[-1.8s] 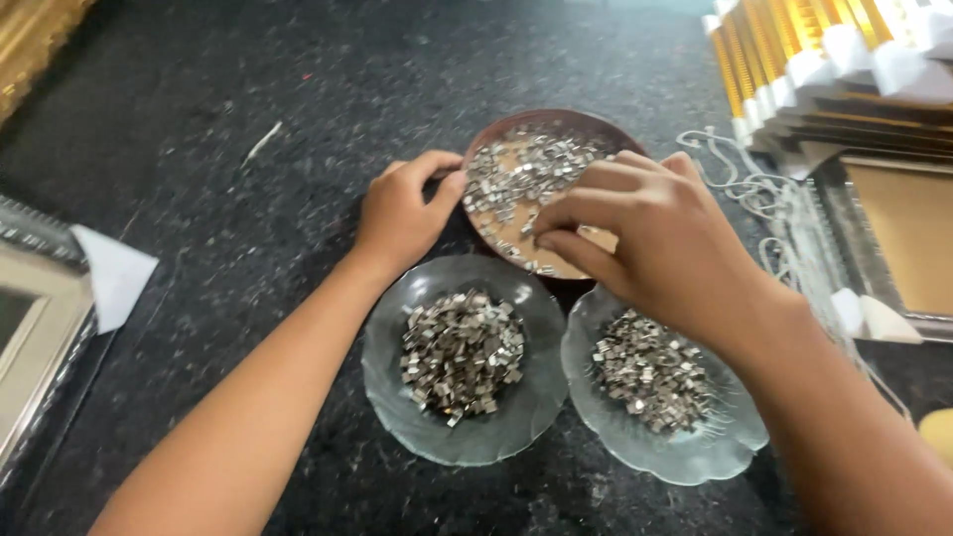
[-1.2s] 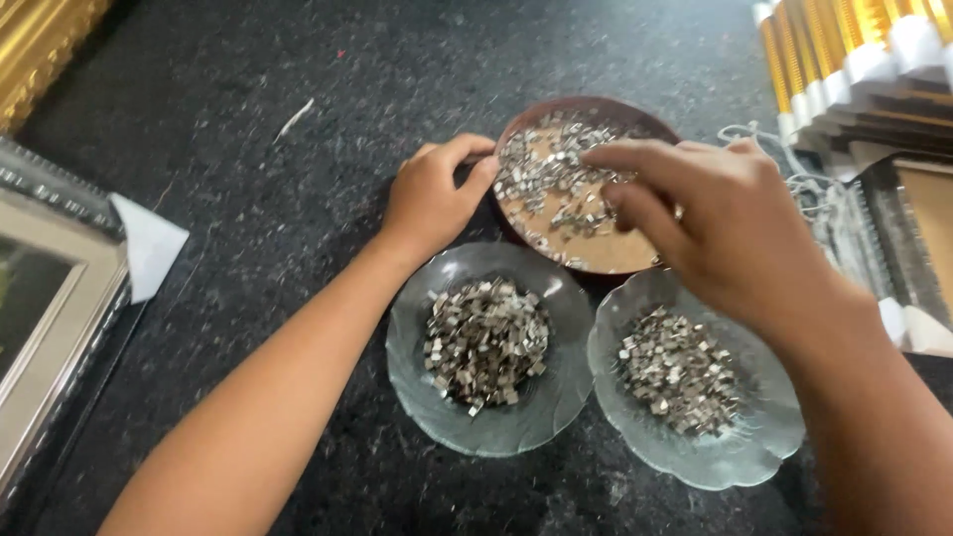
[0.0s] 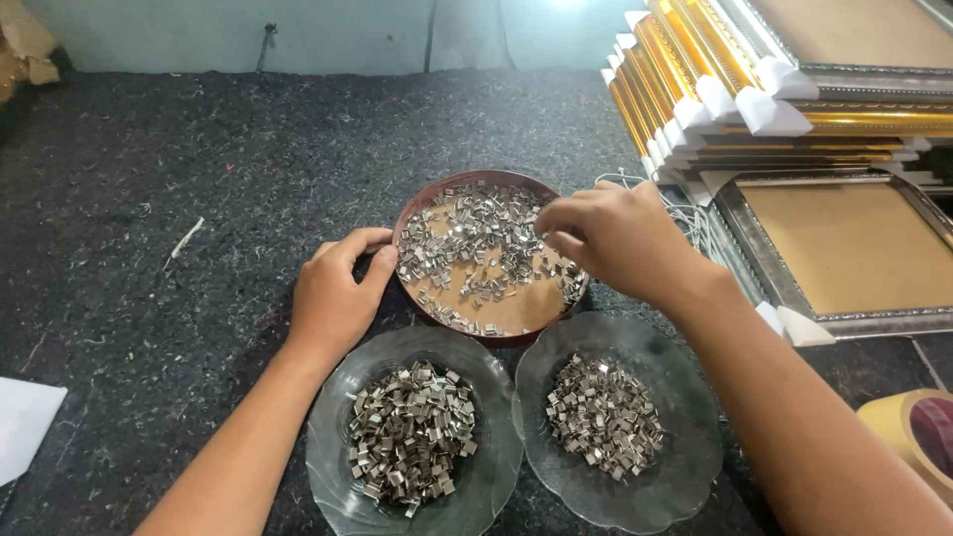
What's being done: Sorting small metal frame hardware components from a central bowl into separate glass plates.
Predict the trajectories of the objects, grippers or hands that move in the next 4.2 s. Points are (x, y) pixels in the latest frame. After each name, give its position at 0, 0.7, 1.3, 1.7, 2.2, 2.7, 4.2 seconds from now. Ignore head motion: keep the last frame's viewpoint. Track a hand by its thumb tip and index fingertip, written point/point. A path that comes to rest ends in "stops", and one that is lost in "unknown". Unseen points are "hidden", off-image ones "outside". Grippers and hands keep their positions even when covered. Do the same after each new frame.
right hand: (551, 240)/(546, 239) (547, 270)/(541, 269) (551, 279)/(543, 279) (547, 275)/(544, 272) (550, 261)/(549, 256) (546, 282)/(544, 278) (584, 249)/(577, 260)

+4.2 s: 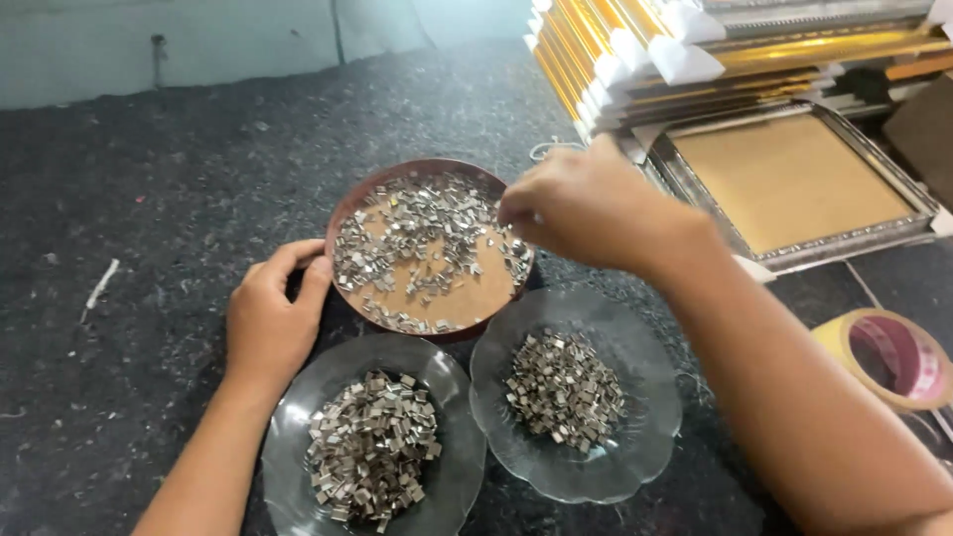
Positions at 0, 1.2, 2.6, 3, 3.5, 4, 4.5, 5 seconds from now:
small silver metal clip: hidden (471, 267) (376, 354) hidden hidden hidden hidden hidden
right hand: (515, 227)/(511, 240) (485, 276)/(482, 270) (394, 367)/(373, 353) (476, 198)/(476, 213) (487, 243)/(475, 242) (483, 238)/(485, 228) (499, 237)/(500, 245) (490, 250)/(505, 247)

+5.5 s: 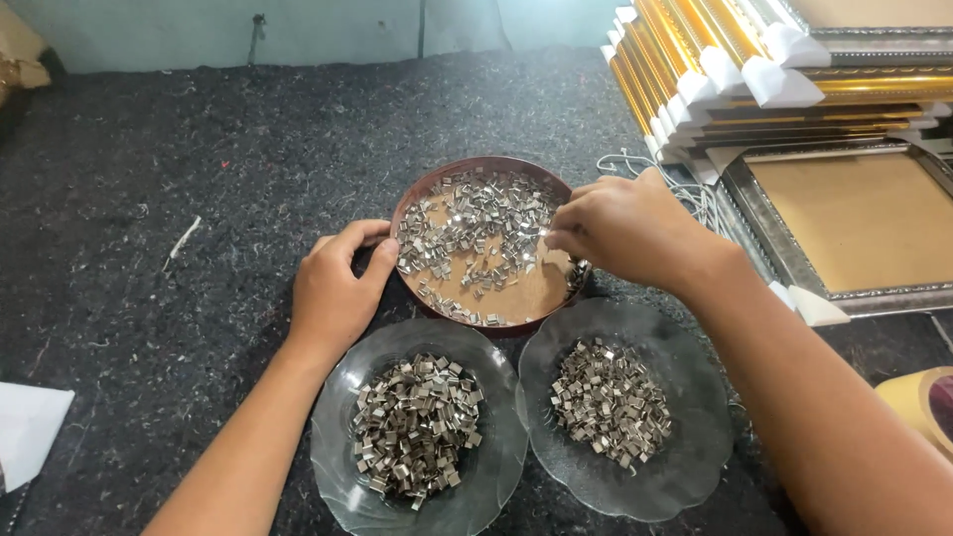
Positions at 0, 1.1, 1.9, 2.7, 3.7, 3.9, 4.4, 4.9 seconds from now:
small silver metal clip: hidden hidden (505, 279) (510, 279) (446, 309) (411, 376) hidden hidden
right hand: (555, 239)/(556, 245) (497, 263)/(484, 263) (520, 287)/(505, 285) (518, 278)/(519, 265) (459, 306)/(444, 310) (428, 379)/(413, 374) (629, 295)/(612, 289) (596, 254)/(573, 243)

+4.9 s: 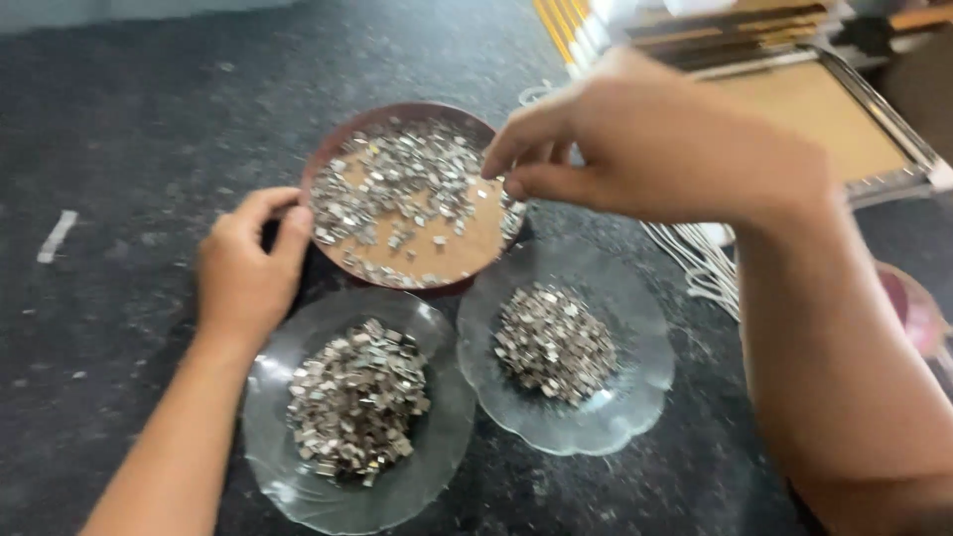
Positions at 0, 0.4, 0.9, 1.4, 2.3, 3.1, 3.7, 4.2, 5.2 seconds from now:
right hand: (507, 193)/(484, 185) (459, 239)/(461, 232) (441, 243)/(418, 255) (441, 242)/(426, 255) (444, 235)/(440, 242) (479, 172)/(476, 168) (483, 197)/(477, 191) (493, 163)/(487, 164) (485, 153)/(478, 149)

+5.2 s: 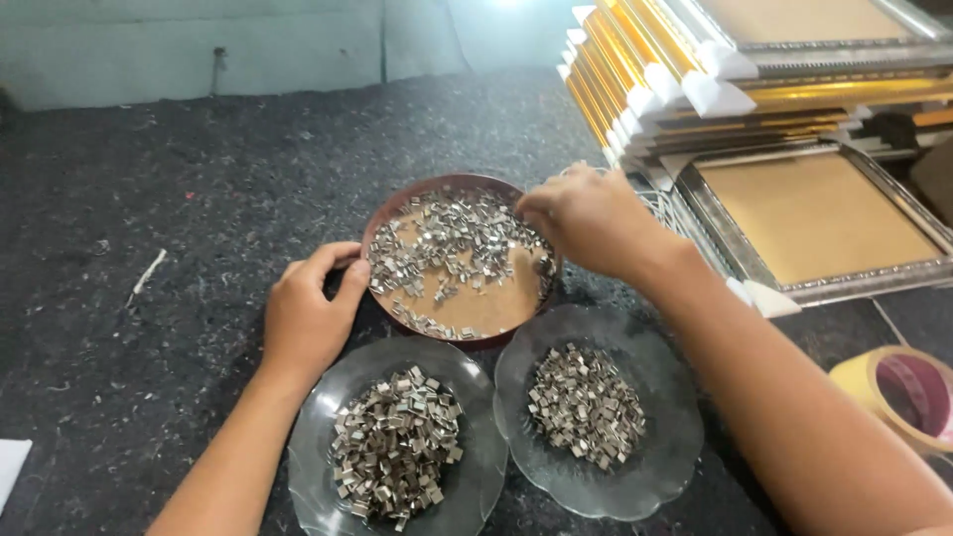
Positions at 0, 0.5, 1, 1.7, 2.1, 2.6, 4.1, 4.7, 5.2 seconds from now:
pinch of small silver metal clips: hidden hidden hidden (527, 266) (527, 241) (522, 239) (511, 248) (406, 388) (384, 403)
right hand: (526, 220)/(519, 215) (540, 237)/(541, 234) (517, 249)/(523, 247) (535, 264)/(535, 259) (532, 238)/(525, 242) (522, 236)/(521, 234) (518, 249)/(516, 244) (413, 396)/(402, 390) (393, 412)/(386, 401)

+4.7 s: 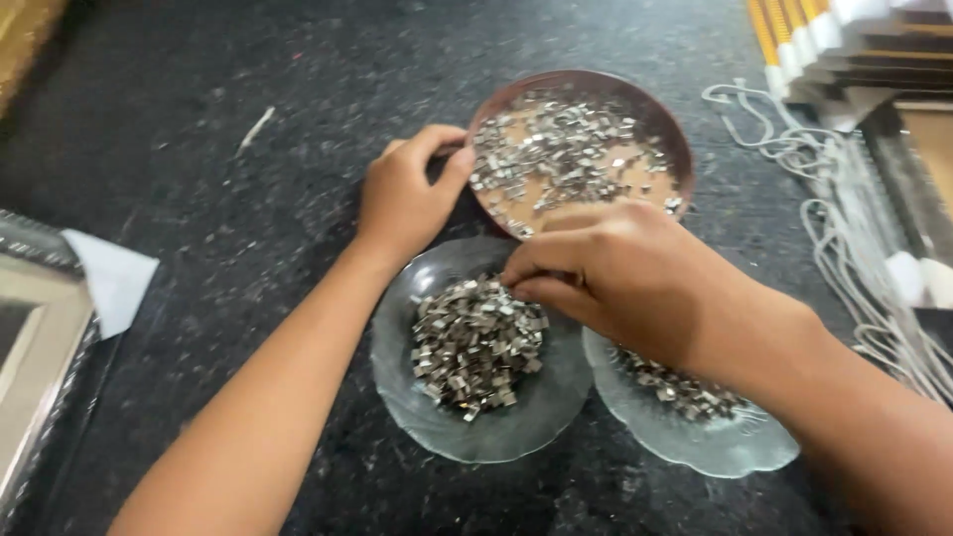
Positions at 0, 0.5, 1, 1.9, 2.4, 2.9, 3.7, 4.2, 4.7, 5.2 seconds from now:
pinch of small silver metal clips: (509, 287) (486, 296) hidden hidden hidden hidden hidden hidden hidden hidden
right hand: (517, 296)/(504, 288) (495, 307)/(487, 295) (625, 156)/(617, 142) (601, 225)/(601, 211) (589, 205)/(601, 206) (559, 135)/(550, 134) (595, 149)/(555, 122) (591, 175)/(584, 157) (580, 205)/(581, 199) (581, 222)/(586, 214)

